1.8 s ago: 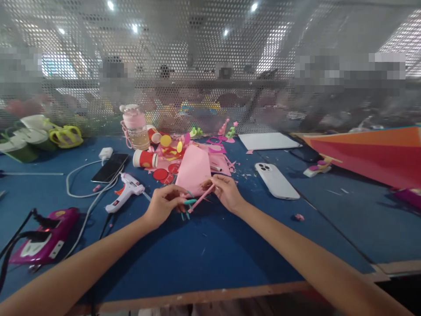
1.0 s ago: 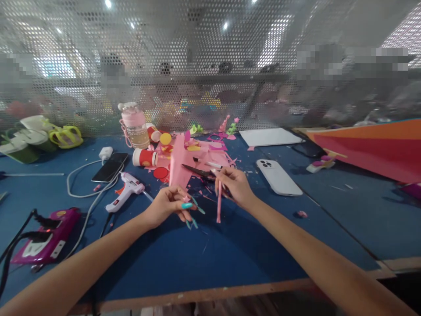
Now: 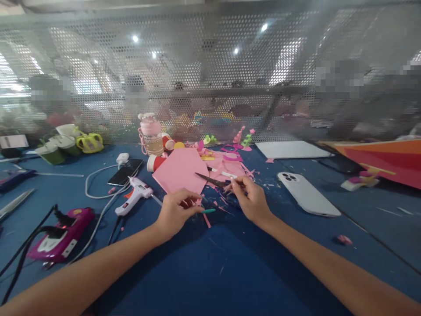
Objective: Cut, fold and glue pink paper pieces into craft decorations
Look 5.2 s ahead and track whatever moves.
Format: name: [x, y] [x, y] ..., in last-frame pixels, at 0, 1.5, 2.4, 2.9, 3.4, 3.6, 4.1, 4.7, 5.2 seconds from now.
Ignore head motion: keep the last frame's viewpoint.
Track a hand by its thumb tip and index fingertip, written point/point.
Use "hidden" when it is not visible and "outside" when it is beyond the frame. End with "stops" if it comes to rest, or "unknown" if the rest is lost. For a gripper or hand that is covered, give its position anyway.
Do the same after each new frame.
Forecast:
small folded pink paper piece: [197, 203] hidden [190, 194] [193, 192] [196, 198] stops
white hot glue gun: [137, 193] [169, 151] [230, 175] [234, 175] [237, 176] [238, 177] [240, 178] [236, 182] [234, 182]
dark blue-handled scissors: [220, 184] hidden [210, 178] stops
right hand: [232, 181]/[232, 187] [165, 167]/[170, 167] [223, 186]/[231, 181] [225, 189]/[236, 183] [227, 190]/[243, 182] [228, 190]/[244, 179] [232, 189]/[249, 171] [233, 192]/[247, 169] [234, 191]/[246, 169]

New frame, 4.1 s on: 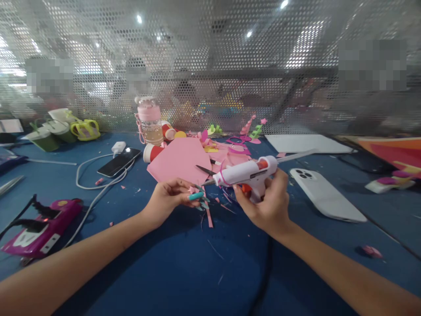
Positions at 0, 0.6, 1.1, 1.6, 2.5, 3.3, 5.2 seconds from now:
white hot glue gun: [247, 174] [241, 179] [240, 178] [240, 178] [238, 179] [238, 180] [127, 186]
left hand: [198, 196]/[193, 190] [199, 199]/[193, 193] [200, 198]/[193, 192] [199, 198]/[192, 193] [197, 198]/[192, 192] [195, 196]/[188, 193] [165, 170]/[158, 169]
right hand: [236, 186]/[258, 165] [236, 189]/[255, 163] [237, 188]/[255, 162] [238, 187]/[255, 162] [239, 187]/[255, 161] [240, 185]/[257, 162] [153, 195]/[144, 192]

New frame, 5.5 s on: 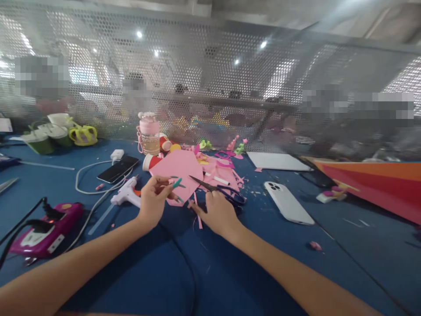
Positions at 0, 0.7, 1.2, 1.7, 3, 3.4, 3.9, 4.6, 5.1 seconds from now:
narrow pink paper strip: [198, 211] [206, 206] [207, 203] [207, 197] [199, 199] stops
small folded pink paper piece: hidden [181, 191] [184, 194] [184, 194] [185, 198] stops
left hand: [177, 182]/[170, 182] [184, 194]/[180, 191] [189, 198]/[182, 194] [191, 198]/[183, 196] [189, 202]/[184, 198] stops
right hand: [192, 201]/[203, 199] [200, 198]/[203, 208] [203, 198]/[205, 204] [203, 195]/[203, 195] [203, 203]/[201, 213] stops

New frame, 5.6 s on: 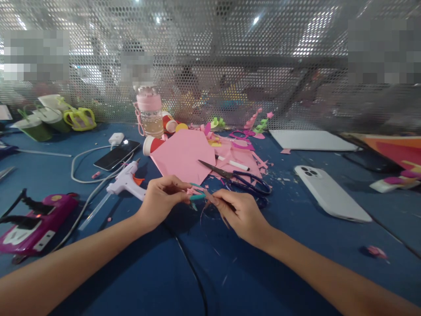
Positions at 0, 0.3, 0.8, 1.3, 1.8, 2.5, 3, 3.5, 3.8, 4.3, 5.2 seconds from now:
narrow pink paper strip: [210, 196] [210, 196] [210, 196] [210, 195] [214, 198] [211, 199] [211, 199] [215, 197] [217, 184] [214, 190] [210, 197]
small folded pink paper piece: [190, 190] [190, 191] [191, 191] [192, 190] [197, 180] hidden hidden [201, 185] [209, 168] [200, 174] [190, 189]
left hand: [196, 194]/[189, 191] [197, 195]/[188, 191] [196, 194]/[190, 191] [195, 197]/[192, 178] [194, 192]/[193, 171] [195, 195]/[203, 187] [195, 194]/[205, 189] [176, 171]/[180, 161] [179, 179]/[179, 164] [192, 188]/[190, 175] [193, 193]/[196, 185]
right hand: [212, 197]/[212, 210] [212, 197]/[213, 210] [212, 197]/[213, 209] [212, 193]/[211, 207] [210, 189]/[209, 207] [205, 197]/[205, 216] [205, 197]/[205, 214] [211, 188]/[209, 205] [217, 181]/[215, 196] [213, 185]/[212, 197] [210, 196]/[209, 204]

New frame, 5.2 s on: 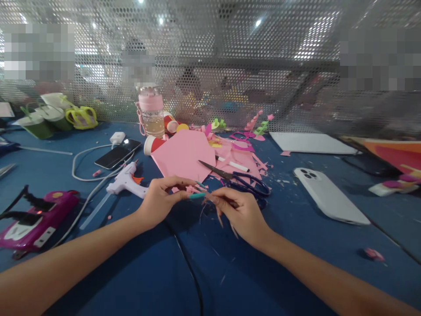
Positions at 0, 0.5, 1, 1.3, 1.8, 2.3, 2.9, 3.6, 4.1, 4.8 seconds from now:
narrow pink paper strip: [210, 197] [210, 197] [210, 197] [211, 192] [220, 179] [218, 178] [217, 178] [215, 181] [211, 196] [209, 200]
small folded pink paper piece: [190, 189] [190, 189] [190, 189] [195, 184] [212, 162] [210, 162] [209, 163] [206, 167] [196, 187] [193, 187]
left hand: [193, 193]/[196, 184] [191, 192]/[196, 184] [192, 191]/[195, 184] [198, 202]/[197, 171] [187, 194]/[193, 194] [190, 178]/[192, 176] [187, 172]/[191, 170] [195, 190]/[192, 171] [194, 191]/[201, 181] [193, 192]/[200, 186]
right hand: [210, 196]/[208, 204] [210, 196]/[207, 203] [210, 196]/[207, 204] [213, 191]/[211, 201] [222, 180]/[218, 191] [221, 178]/[218, 191] [221, 178]/[217, 191] [218, 179]/[215, 194] [206, 193]/[206, 208] [206, 192]/[207, 209]

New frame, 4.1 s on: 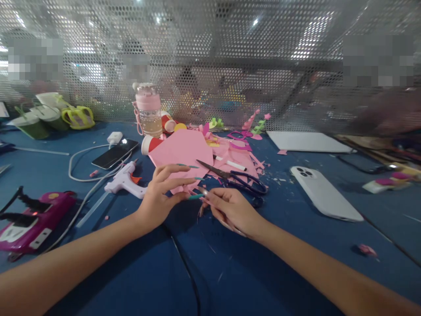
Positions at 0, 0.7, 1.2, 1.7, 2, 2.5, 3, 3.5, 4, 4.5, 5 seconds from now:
narrow pink paper strip: [208, 196] [207, 199] [204, 197] [209, 187] [204, 189] [205, 195] [206, 200] [210, 206] stops
small folded pink paper piece: [193, 186] [190, 187] [188, 188] [195, 174] [190, 180] [187, 187] [188, 189] stops
left hand: [191, 191]/[198, 180] [191, 191]/[198, 185] [194, 196]/[197, 170] [174, 168]/[179, 170] [191, 193]/[190, 171] [187, 189]/[192, 179] [191, 192]/[195, 180] [192, 194]/[194, 183] stops
right hand: [203, 192]/[203, 208] [203, 192]/[204, 208] [204, 190]/[204, 208] [210, 182]/[208, 197] [207, 190]/[208, 199] [202, 194]/[205, 202] [211, 205]/[204, 186] [205, 211]/[197, 189] [204, 210]/[198, 189] [203, 211]/[198, 188] [208, 209]/[216, 183]

